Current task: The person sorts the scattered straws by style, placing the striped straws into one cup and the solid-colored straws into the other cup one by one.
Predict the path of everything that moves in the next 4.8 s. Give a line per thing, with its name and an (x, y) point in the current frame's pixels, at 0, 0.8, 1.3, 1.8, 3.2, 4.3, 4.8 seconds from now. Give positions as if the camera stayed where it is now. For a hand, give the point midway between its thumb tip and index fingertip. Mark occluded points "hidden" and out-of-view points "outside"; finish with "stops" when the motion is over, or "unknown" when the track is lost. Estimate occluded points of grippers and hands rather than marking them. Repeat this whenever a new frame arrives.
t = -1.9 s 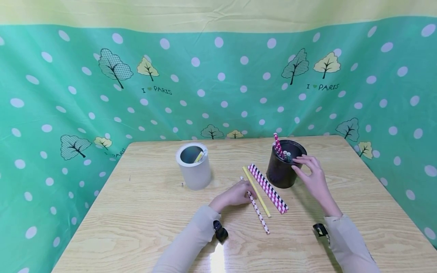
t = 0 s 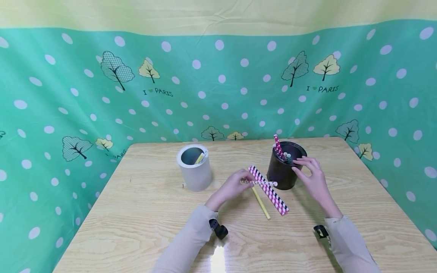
white straw with red pattern: (259, 183) (259, 159) (265, 146) (270, 138) (278, 147) (279, 153) (279, 153)
left hand: (252, 184) (256, 164) (263, 151) (270, 143) (279, 149) (262, 171) (258, 181)

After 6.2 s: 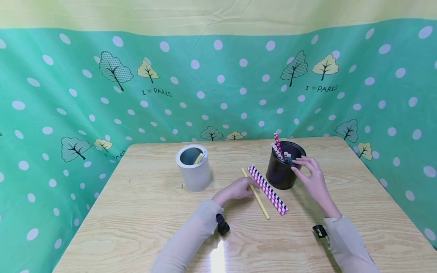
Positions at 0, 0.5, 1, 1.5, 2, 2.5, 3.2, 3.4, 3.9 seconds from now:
solid yellow straw: (255, 193) (253, 195) (253, 195) (253, 194) (261, 186) (259, 177) (260, 161) (263, 157) (269, 148)
left hand: (254, 193) (253, 196) (252, 199) (253, 197) (255, 186) (256, 179) (259, 164) (262, 160) (268, 149)

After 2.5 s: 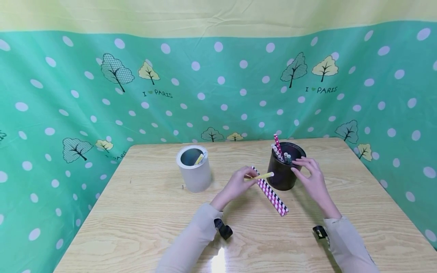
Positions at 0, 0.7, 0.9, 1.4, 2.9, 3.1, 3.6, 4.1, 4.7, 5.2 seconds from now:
solid yellow straw: (259, 177) (260, 162) (263, 158) (269, 149) (276, 143) (277, 145) (278, 153) stops
left hand: (256, 180) (259, 165) (262, 160) (268, 150) (276, 144) (277, 146) (275, 156) (270, 170) (268, 183) (267, 190)

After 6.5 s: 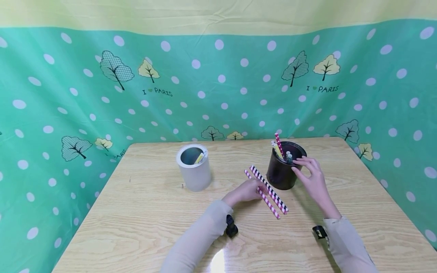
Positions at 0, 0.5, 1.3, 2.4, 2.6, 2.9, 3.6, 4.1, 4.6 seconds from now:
pink and white striped straw: (262, 194) (261, 195) (262, 190) (265, 179) (263, 174) (261, 169) (262, 152) (269, 143) (276, 142)
left hand: (263, 197) (262, 199) (265, 195) (263, 181) (262, 177) (260, 171) (261, 153) (268, 143) (275, 140)

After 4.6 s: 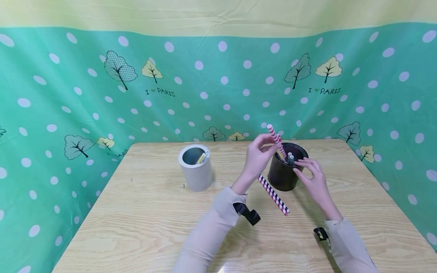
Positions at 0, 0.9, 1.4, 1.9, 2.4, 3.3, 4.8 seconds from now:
pink and white striped straw: (279, 143) (288, 153) stops
left hand: (277, 141) (273, 144) (267, 155) (268, 168) (268, 180) (267, 190) (263, 195)

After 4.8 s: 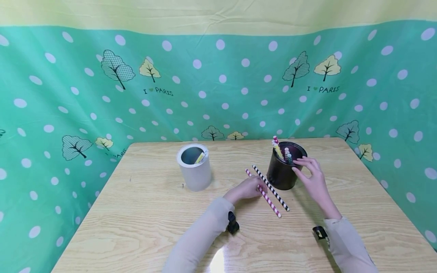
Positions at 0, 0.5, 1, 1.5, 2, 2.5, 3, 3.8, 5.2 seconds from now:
pink and white striped straw: (263, 193) (263, 194) (263, 188) (269, 182) (265, 175) (261, 164) (260, 155) (268, 136) (278, 140)
left hand: (263, 194) (261, 196) (263, 191) (262, 183) (262, 177) (259, 168) (261, 158) (268, 138) (276, 135)

